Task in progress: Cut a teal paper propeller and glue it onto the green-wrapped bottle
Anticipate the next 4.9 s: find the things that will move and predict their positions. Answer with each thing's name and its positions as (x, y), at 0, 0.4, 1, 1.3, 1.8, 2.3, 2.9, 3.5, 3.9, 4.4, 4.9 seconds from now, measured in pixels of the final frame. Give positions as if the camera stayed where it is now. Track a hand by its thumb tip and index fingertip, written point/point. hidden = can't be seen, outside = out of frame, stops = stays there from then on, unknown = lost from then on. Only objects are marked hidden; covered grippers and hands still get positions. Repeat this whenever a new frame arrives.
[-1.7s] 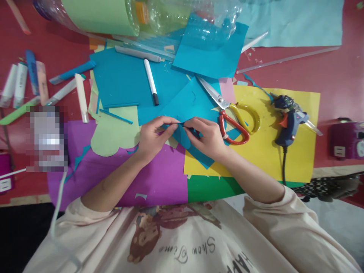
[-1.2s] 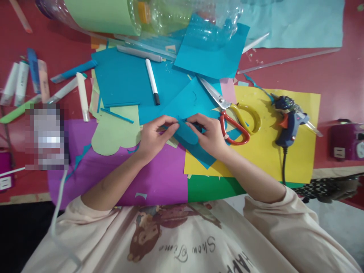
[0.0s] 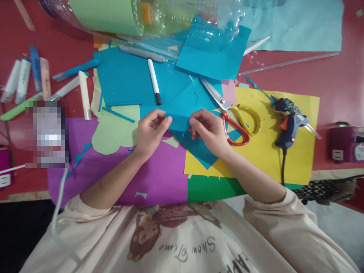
small rounded teal paper cutout: (179, 123) (178, 129) (178, 128) (178, 129) (170, 131) (171, 133) (171, 134) (180, 127) (181, 125) (179, 132) (180, 136)
left hand: (176, 118)/(166, 125) (186, 128)/(176, 129) (182, 128)/(178, 130) (183, 128)/(179, 133) (180, 127)/(177, 132) (181, 131)/(180, 134) (182, 131)/(181, 133) (181, 127)/(177, 129) (181, 123)/(172, 127) (180, 124)/(174, 128) (185, 128)/(179, 131)
right hand: (189, 118)/(190, 125) (176, 134)/(184, 137) (180, 129)/(183, 130) (179, 128)/(182, 129) (181, 130)/(181, 134) (180, 132)/(180, 135) (180, 132)/(180, 135) (184, 126)/(185, 129) (187, 122)/(186, 122) (196, 112)/(196, 119) (180, 128)/(181, 130)

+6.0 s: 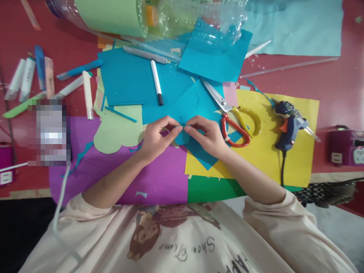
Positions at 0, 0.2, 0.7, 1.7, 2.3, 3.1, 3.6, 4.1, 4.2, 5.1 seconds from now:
small rounded teal paper cutout: (182, 135) (182, 135) (182, 131) (138, 110) stops
teal paper sheet: (196, 113) (196, 113) (196, 113) (196, 113) (196, 113) (189, 113) (178, 96) (158, 64) (149, 65) (197, 119)
left hand: (184, 128)/(178, 132) (185, 127)/(177, 133) (181, 122)/(177, 127) (130, 99)/(127, 106) (170, 120)/(171, 109) (151, 108)/(155, 107) (127, 96)/(138, 89) (133, 98)/(115, 74) (134, 100)/(112, 73) (204, 175)/(212, 152)
right hand: (182, 129)/(184, 133) (182, 128)/(184, 133) (185, 123)/(186, 129) (214, 99)/(214, 121) (213, 104)/(216, 91) (221, 97)/(224, 88) (211, 99)/(209, 92) (213, 96)/(215, 89) (213, 95)/(213, 95) (224, 90)/(222, 87)

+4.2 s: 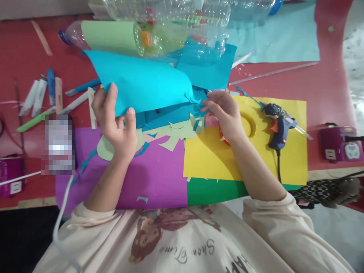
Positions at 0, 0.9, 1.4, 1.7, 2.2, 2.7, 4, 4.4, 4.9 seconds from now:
teal paper sheet: (145, 82) (191, 124) (193, 129) (184, 137) (183, 142) (183, 146) stops
left hand: (133, 110)/(114, 88) (202, 177)/(209, 154) (199, 207)/(224, 196) (191, 158)/(197, 149) (192, 164)/(198, 145) (182, 149)/(187, 128) unknown
right hand: (204, 102)/(205, 102) (214, 97)/(213, 94) (211, 104)/(211, 98) (204, 110)/(203, 106) (204, 119)/(196, 122) (204, 130)/(194, 132) (188, 154)/(185, 137) (189, 155)/(185, 139) (190, 154)/(186, 141)

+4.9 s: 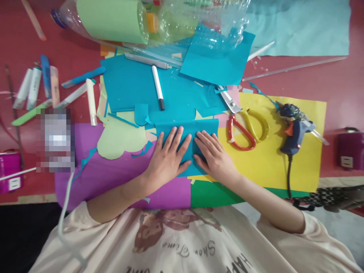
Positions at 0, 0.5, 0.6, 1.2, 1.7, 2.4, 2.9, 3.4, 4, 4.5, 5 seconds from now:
left hand: (191, 160)/(191, 136) (190, 160)/(190, 136) (191, 160)/(190, 136) (191, 158)/(187, 132) (192, 158)/(188, 134) (192, 159)/(188, 134) (187, 153)/(188, 132) (186, 148)/(189, 130) (188, 149)/(186, 136) (184, 145)/(182, 136) (175, 142)/(168, 134)
right hand: (195, 155)/(191, 140) (195, 155)/(190, 140) (195, 155)/(190, 140) (192, 149)/(189, 136) (192, 152)/(188, 136) (192, 155)/(190, 137) (194, 146)/(189, 133) (193, 139)/(187, 125) (194, 138)/(185, 123) (196, 142)/(189, 119) (215, 140)/(205, 117)

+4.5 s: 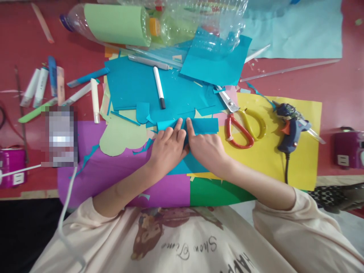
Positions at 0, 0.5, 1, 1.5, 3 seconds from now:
left hand: (185, 143)/(182, 134) (176, 140)/(169, 132) (169, 139)/(160, 129) (171, 140)/(162, 135) (179, 139)/(173, 122)
right hand: (196, 140)/(189, 118) (214, 138)/(205, 117) (221, 138)/(213, 114) (220, 139)/(212, 113) (206, 130)/(209, 121)

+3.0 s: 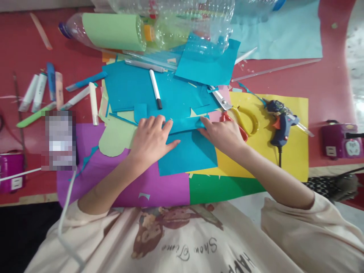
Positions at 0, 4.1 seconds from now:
teal paper sheet: (185, 146) (159, 99)
left hand: (176, 138)/(170, 122) (169, 129)/(165, 113)

